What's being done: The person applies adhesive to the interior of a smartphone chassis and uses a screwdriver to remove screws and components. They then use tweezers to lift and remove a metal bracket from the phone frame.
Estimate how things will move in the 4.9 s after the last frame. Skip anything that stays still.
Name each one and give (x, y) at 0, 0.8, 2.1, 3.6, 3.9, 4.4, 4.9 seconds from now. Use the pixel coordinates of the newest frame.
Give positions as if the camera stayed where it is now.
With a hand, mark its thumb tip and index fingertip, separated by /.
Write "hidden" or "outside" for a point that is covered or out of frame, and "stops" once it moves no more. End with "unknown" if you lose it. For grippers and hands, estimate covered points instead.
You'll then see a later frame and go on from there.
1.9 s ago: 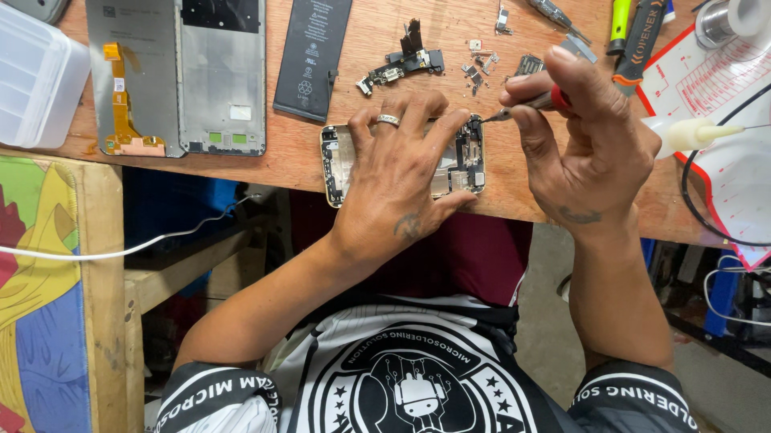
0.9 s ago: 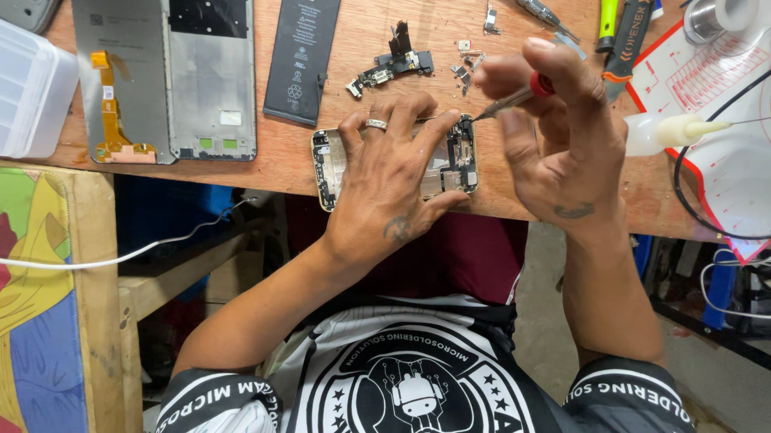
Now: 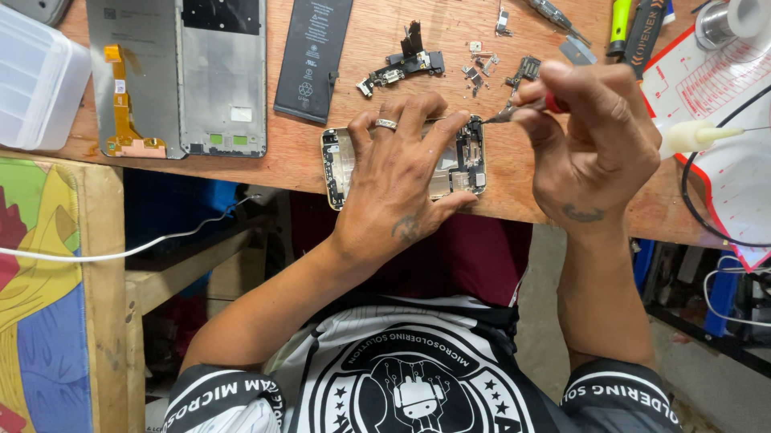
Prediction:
red-capped precision screwdriver: (528, 107) (523, 107) (516, 104) (582, 107) (576, 112) (555, 139) (551, 141)
left hand: (472, 206)/(464, 114) (472, 207)/(465, 115) (471, 208)/(462, 114) (474, 149)/(476, 116) (485, 143)/(483, 125) (489, 136)/(480, 131) (486, 117)/(480, 116)
right hand: (518, 114)/(556, 64) (501, 113)/(551, 66) (487, 119)/(530, 60) (560, 108)/(651, 56) (558, 111)/(641, 66) (540, 140)/(607, 103) (534, 142)/(601, 107)

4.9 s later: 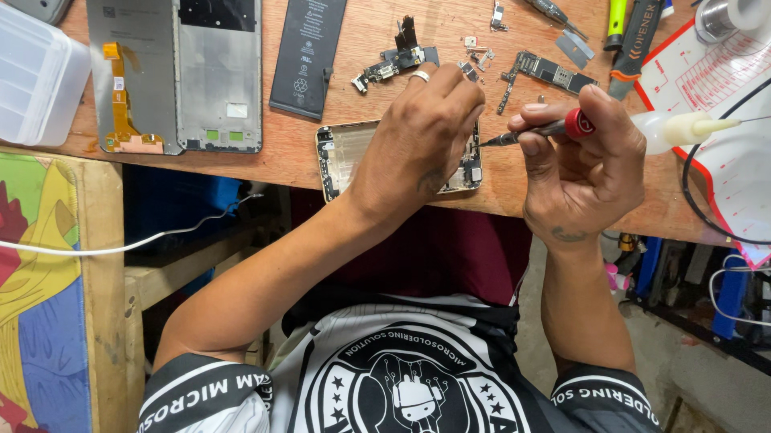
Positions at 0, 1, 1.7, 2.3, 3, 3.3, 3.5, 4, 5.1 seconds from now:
red-capped precision screwdriver: (540, 132) (534, 117) (549, 116) (555, 112) (536, 120) (537, 115) (539, 115) (540, 114) (534, 168)
left hand: (476, 111)/(471, 109) (440, 117)/(465, 100) (450, 115)/(465, 103) (457, 78)/(465, 76) (467, 200)/(461, 109) (462, 197)/(464, 127) (463, 198)/(455, 129) (462, 195)/(460, 125) (458, 197)/(450, 161)
right hand: (524, 135)/(588, 97) (525, 118)/(587, 89) (537, 117)/(606, 93) (548, 112)/(622, 93) (521, 125)/(587, 87) (523, 119)/(587, 83) (526, 117)/(591, 83) (533, 115)/(599, 84) (527, 169)/(584, 144)

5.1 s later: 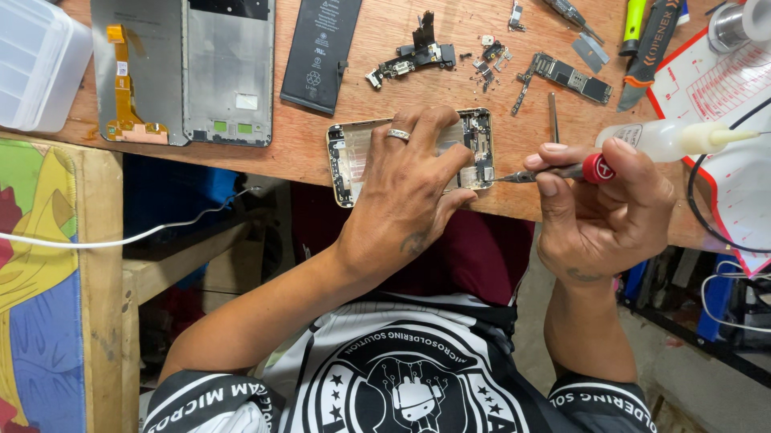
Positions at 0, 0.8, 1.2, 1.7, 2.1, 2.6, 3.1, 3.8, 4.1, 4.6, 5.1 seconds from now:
red-capped precision screwdriver: (554, 173) (545, 188) (542, 190) (535, 187) (539, 187) (547, 184) (550, 176) (555, 172) (554, 172) (566, 168) (570, 158)
right hand: (547, 173)/(611, 152) (517, 191)/(578, 179) (529, 198)/(560, 187) (521, 185)/(547, 166) (529, 184)/(555, 165) (544, 184)/(570, 160) (552, 184)/(587, 148) (551, 180)/(605, 142) (533, 182)/(603, 135) (543, 176)/(621, 141) (550, 160)/(626, 128)

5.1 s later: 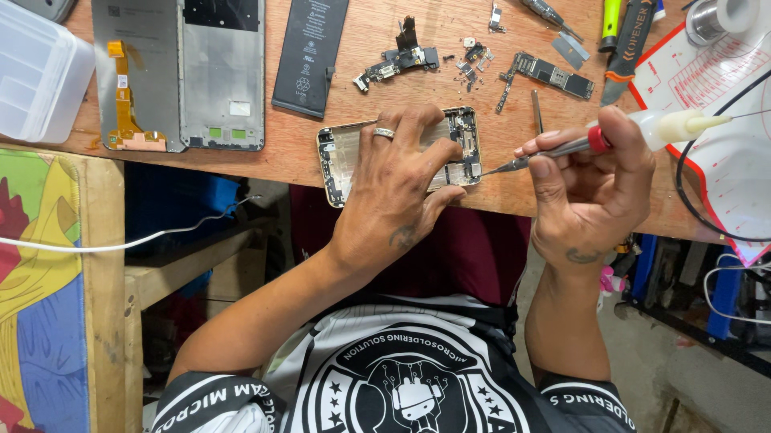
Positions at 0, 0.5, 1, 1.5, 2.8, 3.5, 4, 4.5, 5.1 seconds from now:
red-capped precision screwdriver: (552, 154) (563, 144) (560, 144) (563, 145) (519, 183) (537, 177) (547, 178) (562, 177) (561, 147)
left hand: (463, 198)/(458, 155) (462, 198)/(457, 156) (464, 199)/(456, 155) (464, 196)/(460, 161) (460, 190)/(468, 160) (460, 184)/(461, 167) (470, 176)/(458, 173) (465, 91)/(454, 92) (470, 184)/(454, 100)
right hand: (534, 156)/(602, 122) (551, 143)/(625, 105) (553, 143)/(625, 105) (565, 141)/(636, 106) (506, 185)/(562, 171) (525, 180)/(597, 167) (536, 180)/(613, 166) (549, 176)/(628, 165) (547, 150)/(627, 134)

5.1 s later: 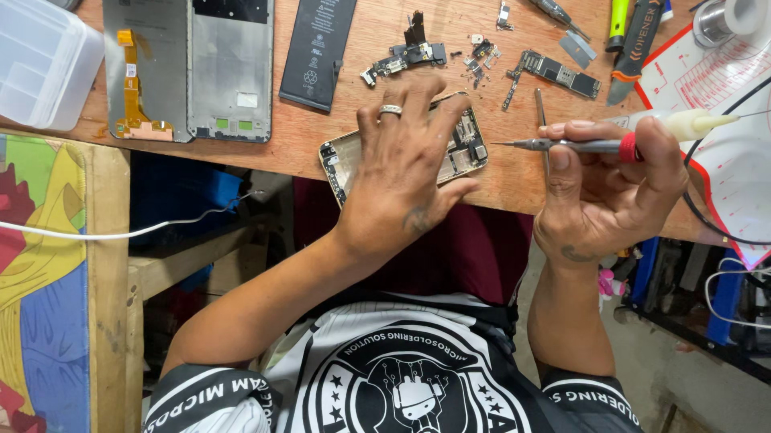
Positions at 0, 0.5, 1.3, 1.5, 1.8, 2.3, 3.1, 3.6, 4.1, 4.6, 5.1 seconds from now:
gold smartphone chassis: (404, 150) (401, 154) (406, 149) (405, 153) (408, 155) (430, 160) (434, 163) (436, 166) (436, 165) (439, 159) (441, 158)
red-capped precision screwdriver: (571, 146) (537, 127) (572, 131) (549, 121) (496, 138) (488, 154) (521, 147) (503, 147) (476, 169) (468, 172) (486, 153)
metal tweezers: (543, 138) (543, 138) (543, 138) (543, 138) (543, 138) (543, 138) (504, 134) (529, 132) stops
left hand: (477, 182)/(464, 96) (459, 187)/(461, 114) (455, 211)/(445, 121) (409, 218)/(388, 123) (384, 212)/(364, 118) (466, 209)/(399, 73) (475, 209)/(441, 87) (474, 216)/(448, 95) (465, 221)/(448, 96) (469, 219)/(446, 84) (468, 217)/(447, 86)
right hand: (557, 148)/(639, 133) (524, 132)/(589, 94) (540, 127)/(598, 78) (540, 129)/(549, 95) (495, 141)/(497, 116) (485, 155)/(483, 132) (506, 144)/(554, 111) (478, 146)/(510, 104) (471, 155)/(456, 136) (468, 152)/(457, 135) (480, 148)/(476, 118)

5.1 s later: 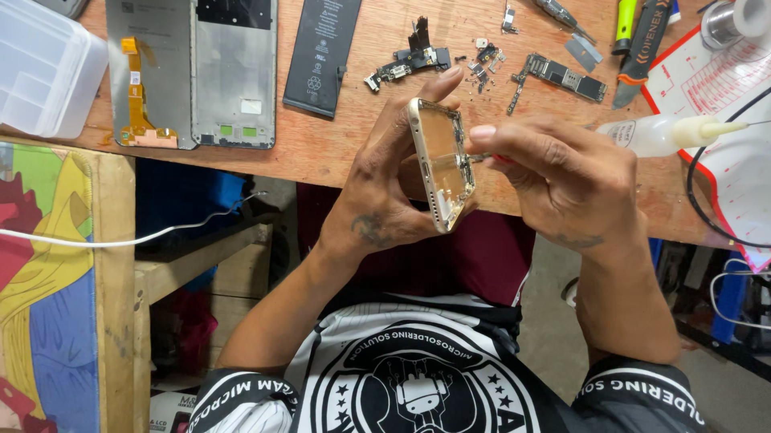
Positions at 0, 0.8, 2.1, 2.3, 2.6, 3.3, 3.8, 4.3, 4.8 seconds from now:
gold smartphone chassis: (442, 162) (434, 160) (417, 163) (415, 162) (413, 164) (412, 164) (402, 161) stops
red-capped precision screwdriver: (487, 158) (487, 143) (484, 151) (559, 135) (559, 166) (552, 170) (545, 168) (562, 162) (560, 161)
left hand: (470, 220)/(447, 92) (469, 216)/(442, 90) (456, 203)/(447, 134) (456, 206)/(426, 107) (453, 208)/(421, 113) (455, 206)/(423, 113) (445, 206)/(411, 113) (446, 205)/(408, 108) (449, 206)/(404, 105)
right hand: (480, 152)/(476, 123) (475, 170)/(488, 118) (486, 155)/(490, 143) (546, 122)/(538, 123) (535, 159)/(584, 150) (530, 166)/(587, 155) (524, 161)/(576, 149) (538, 155)/(596, 144) (528, 156)/(586, 151)

